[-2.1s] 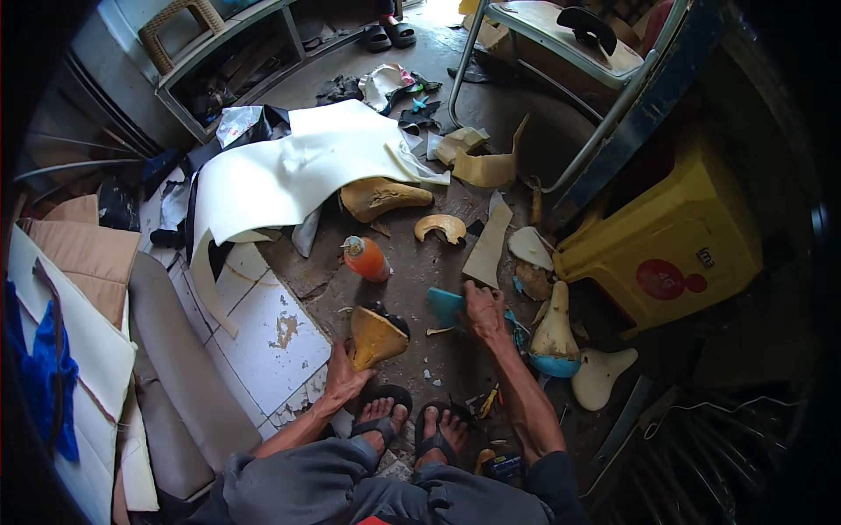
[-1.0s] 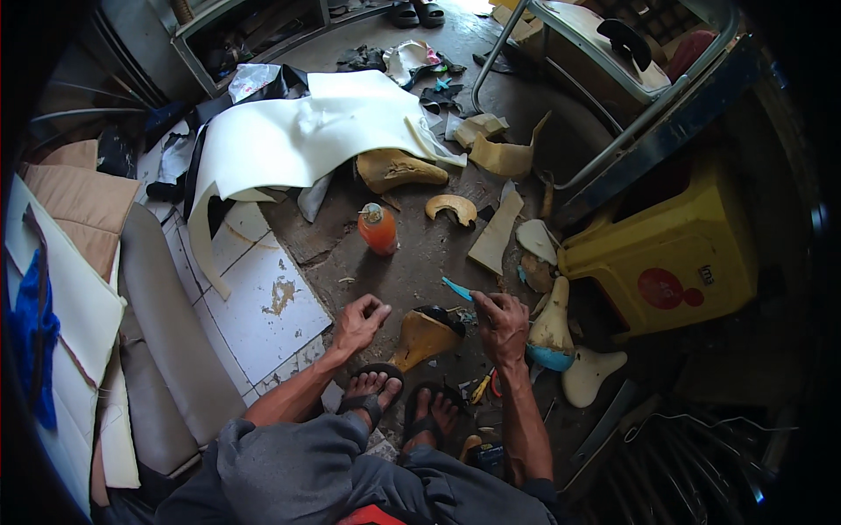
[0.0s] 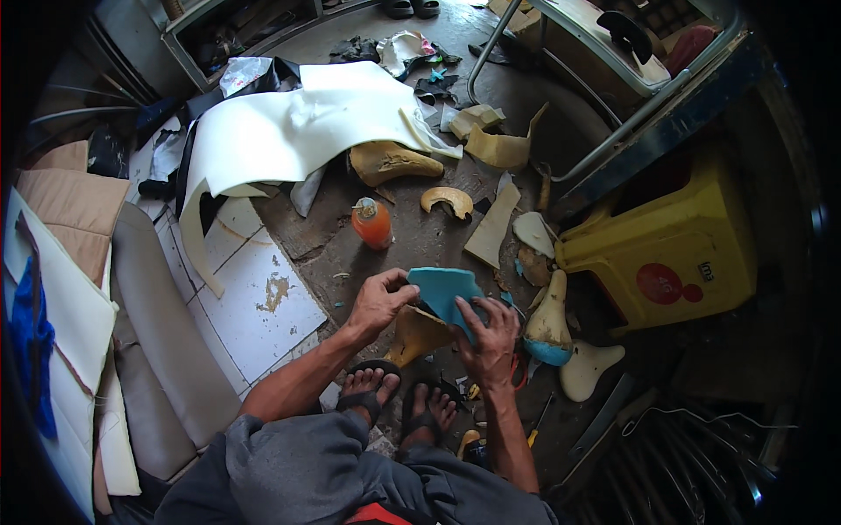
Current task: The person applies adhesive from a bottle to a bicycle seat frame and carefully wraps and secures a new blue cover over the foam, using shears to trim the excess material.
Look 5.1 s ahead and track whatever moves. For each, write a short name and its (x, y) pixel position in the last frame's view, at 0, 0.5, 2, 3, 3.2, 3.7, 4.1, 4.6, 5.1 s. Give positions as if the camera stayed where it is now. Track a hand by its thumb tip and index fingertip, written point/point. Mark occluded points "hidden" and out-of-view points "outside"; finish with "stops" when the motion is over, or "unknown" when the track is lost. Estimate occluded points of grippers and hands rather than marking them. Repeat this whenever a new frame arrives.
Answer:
blue foam cover piece: (447, 291) (453, 298) (447, 307) (439, 303) (441, 305) (435, 305) (437, 303) stops
left hand: (418, 290)/(417, 289) (421, 292)/(415, 300) (415, 295)/(409, 289) (407, 296)/(405, 297) (407, 296)/(407, 300) (402, 298)/(409, 300) (404, 295)/(403, 277) (438, 298)/(425, 296) (435, 290)/(424, 263)
right hand: (454, 332)/(462, 299) (475, 320)/(476, 316) (463, 327)/(470, 322) (454, 328)/(454, 325) (458, 329)/(457, 322) (453, 334)/(445, 325) (482, 324)/(486, 318) (446, 294)/(444, 300) (449, 289)/(459, 285)

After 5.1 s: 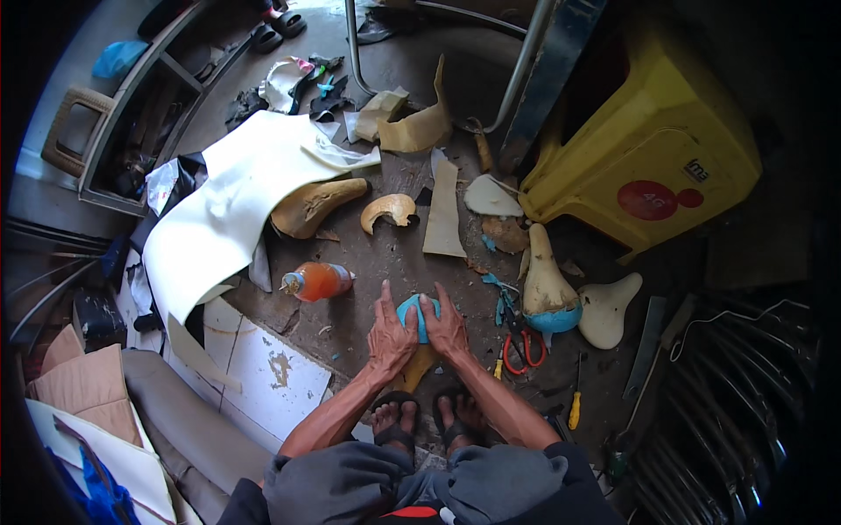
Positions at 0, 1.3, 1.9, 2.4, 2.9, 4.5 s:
tan foam bicycle saddle: (419, 354) (411, 354) (399, 352) (400, 367) (405, 342) (390, 362)
blue foam cover piece: (418, 312) (416, 320) (398, 317) (400, 303) (406, 307) (401, 278)
red-handled shears: (519, 341) (519, 341) (519, 341) (519, 341) (513, 341) (460, 370)
left hand: (406, 307)/(385, 285) (390, 303)/(376, 283) (374, 298)/(369, 283) (367, 300)/(369, 289) (420, 360)/(396, 327) (374, 395)/(421, 349)
right hand: (421, 298)/(433, 285) (437, 284)/(425, 288) (411, 295)/(431, 269) (383, 310)/(390, 280) (520, 358)/(535, 332) (442, 381)/(467, 358)

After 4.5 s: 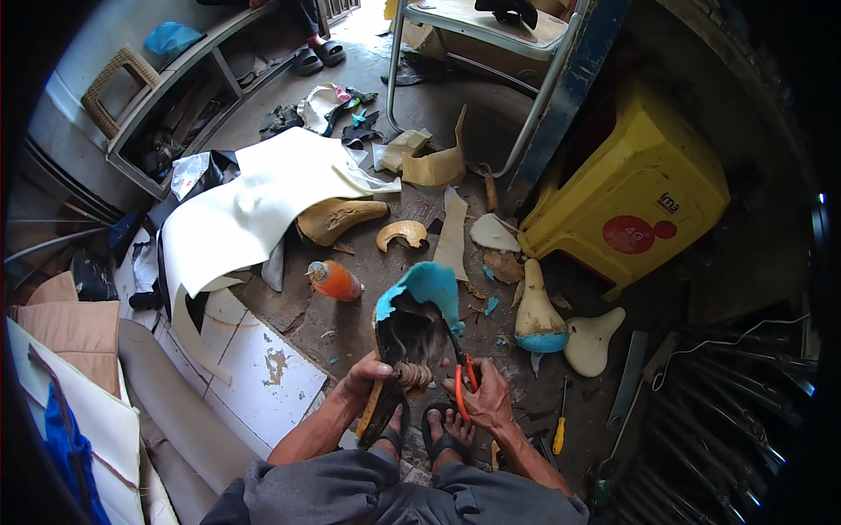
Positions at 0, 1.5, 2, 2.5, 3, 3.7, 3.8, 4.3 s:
tan foam bicycle saddle: (405, 352) (408, 393) (406, 393) (421, 368) (437, 370) (435, 367) (434, 367) (433, 376)
blue foam cover piece: (423, 282) (465, 376) (460, 389) (421, 333) (470, 355) (472, 357) (472, 358) (462, 363)
blue foam offcut: hidden (478, 338) (479, 330) (511, 333) stops
red-handled shears: (463, 375) (486, 377) (488, 376) (518, 376) hidden hidden hidden (529, 364)
left hand: (388, 375)/(431, 348) (374, 362)/(413, 386) (381, 362)/(401, 403) (409, 406)/(428, 340) (435, 403)/(444, 334) (425, 393)/(453, 343) (426, 393)/(454, 345) (427, 404)/(462, 370)
right hand: (444, 387)/(468, 369) (488, 385)/(496, 351) (490, 384)/(494, 356) (506, 393)/(523, 375) (509, 342)/(485, 343) (486, 351)/(464, 348) (483, 354)/(463, 349) (473, 365)/(457, 357)

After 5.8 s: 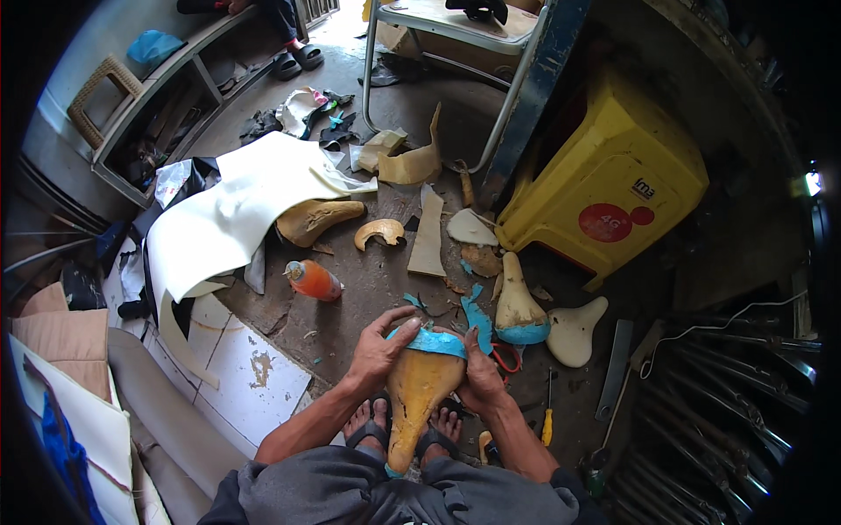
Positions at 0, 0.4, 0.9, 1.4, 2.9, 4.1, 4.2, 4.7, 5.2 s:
tan foam bicycle saddle: (420, 382) (423, 379) (415, 375) (389, 376) (407, 362) (399, 370) (400, 365) (425, 330) (481, 300)
blue foam cover piece: (432, 341) (427, 336) (415, 337) (380, 338) (374, 343) (366, 358) (367, 356) (409, 352) (482, 327)
left hand: (415, 322)/(418, 318) (399, 323)/(412, 321) (380, 325)/(393, 320) (349, 320)/(368, 318) (384, 345)/(395, 346) (380, 346)/(388, 349) (380, 343)/(391, 343) (412, 327)/(416, 320) (430, 344)/(424, 336)
right hand: (474, 328)/(434, 331) (465, 334)/(435, 335) (460, 333)/(430, 329) (481, 379)/(497, 349) (441, 390)/(444, 346) (439, 392)/(440, 358) (447, 381)/(445, 344) (435, 349)/(438, 342) (494, 312)/(512, 300)

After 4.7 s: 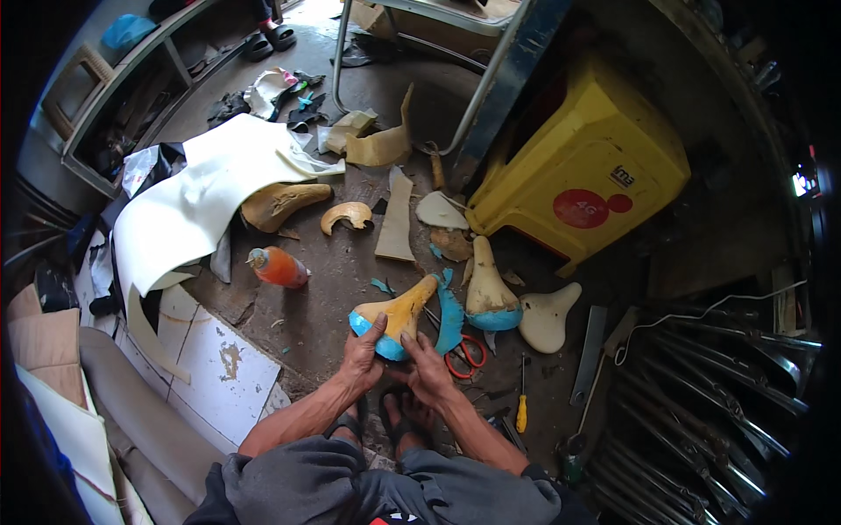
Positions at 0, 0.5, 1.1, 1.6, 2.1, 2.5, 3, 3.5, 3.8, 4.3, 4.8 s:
tan foam bicycle saddle: (394, 316) (452, 285) stops
blue foam cover piece: (378, 340) (454, 312) (458, 305) stops
blue foam offcut: (449, 319) (449, 319) (449, 319) (449, 319) (449, 319) (449, 319) (447, 336) (450, 337) (432, 349) (354, 360) (407, 326)
worn brown foam bicycle saddle: (280, 205) (280, 205) (280, 205) (280, 205) (280, 205) (279, 191) (295, 119) (365, 305) (375, 315) (374, 312) (374, 324)
left hand: (381, 314)/(385, 306) (400, 331)/(394, 322) (410, 303)/(411, 320) (386, 326)/(389, 324) (253, 259)/(248, 258) (264, 181)/(264, 187) (252, 143)/(268, 139) (362, 331)/(349, 324) (360, 344)/(368, 345) (319, 332)/(332, 336) (343, 336)/(346, 332)
right hand: (405, 336)/(408, 328) (466, 297)/(484, 285) (458, 340)/(450, 345) (447, 351)/(444, 351) (450, 358)/(447, 358) (442, 364)/(440, 363) (449, 350)/(463, 341) (462, 354)/(471, 344) (455, 375)/(457, 369) (402, 375)/(398, 364) (436, 354)/(442, 335)

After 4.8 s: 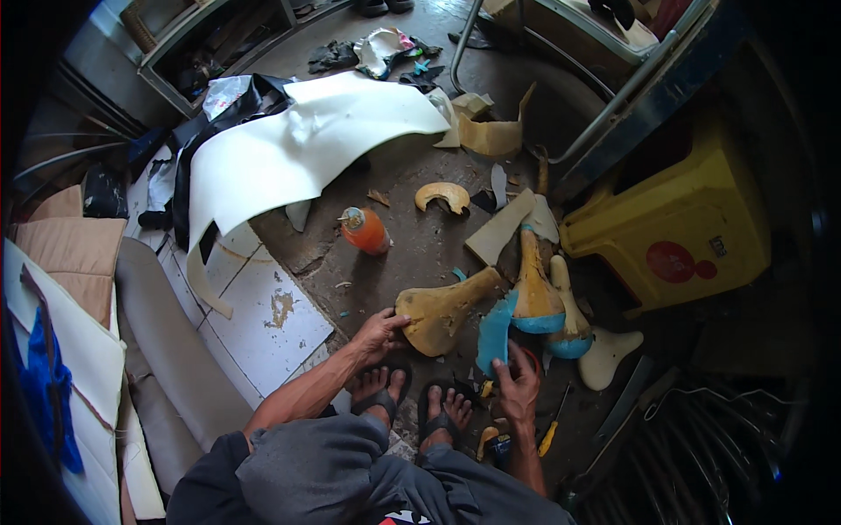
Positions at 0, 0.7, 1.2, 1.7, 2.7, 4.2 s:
blue foam offcut: (495, 333) (527, 328) (523, 288) (501, 277) (472, 286) (449, 301)
worn brown foam bicycle saddle: (442, 312) (429, 322) (436, 328) (425, 342) (417, 346) (417, 346)
left hand: (407, 315)/(409, 312) (398, 336)/(387, 324) (402, 340)/(426, 300) (408, 337)/(412, 302) (427, 286)/(419, 279) (435, 299)/(426, 301)
right hand: (497, 361)/(506, 344) (527, 352)/(531, 345) (520, 307)/(521, 296) (495, 300)/(500, 287) (530, 304)/(514, 287) (460, 315)/(457, 314)

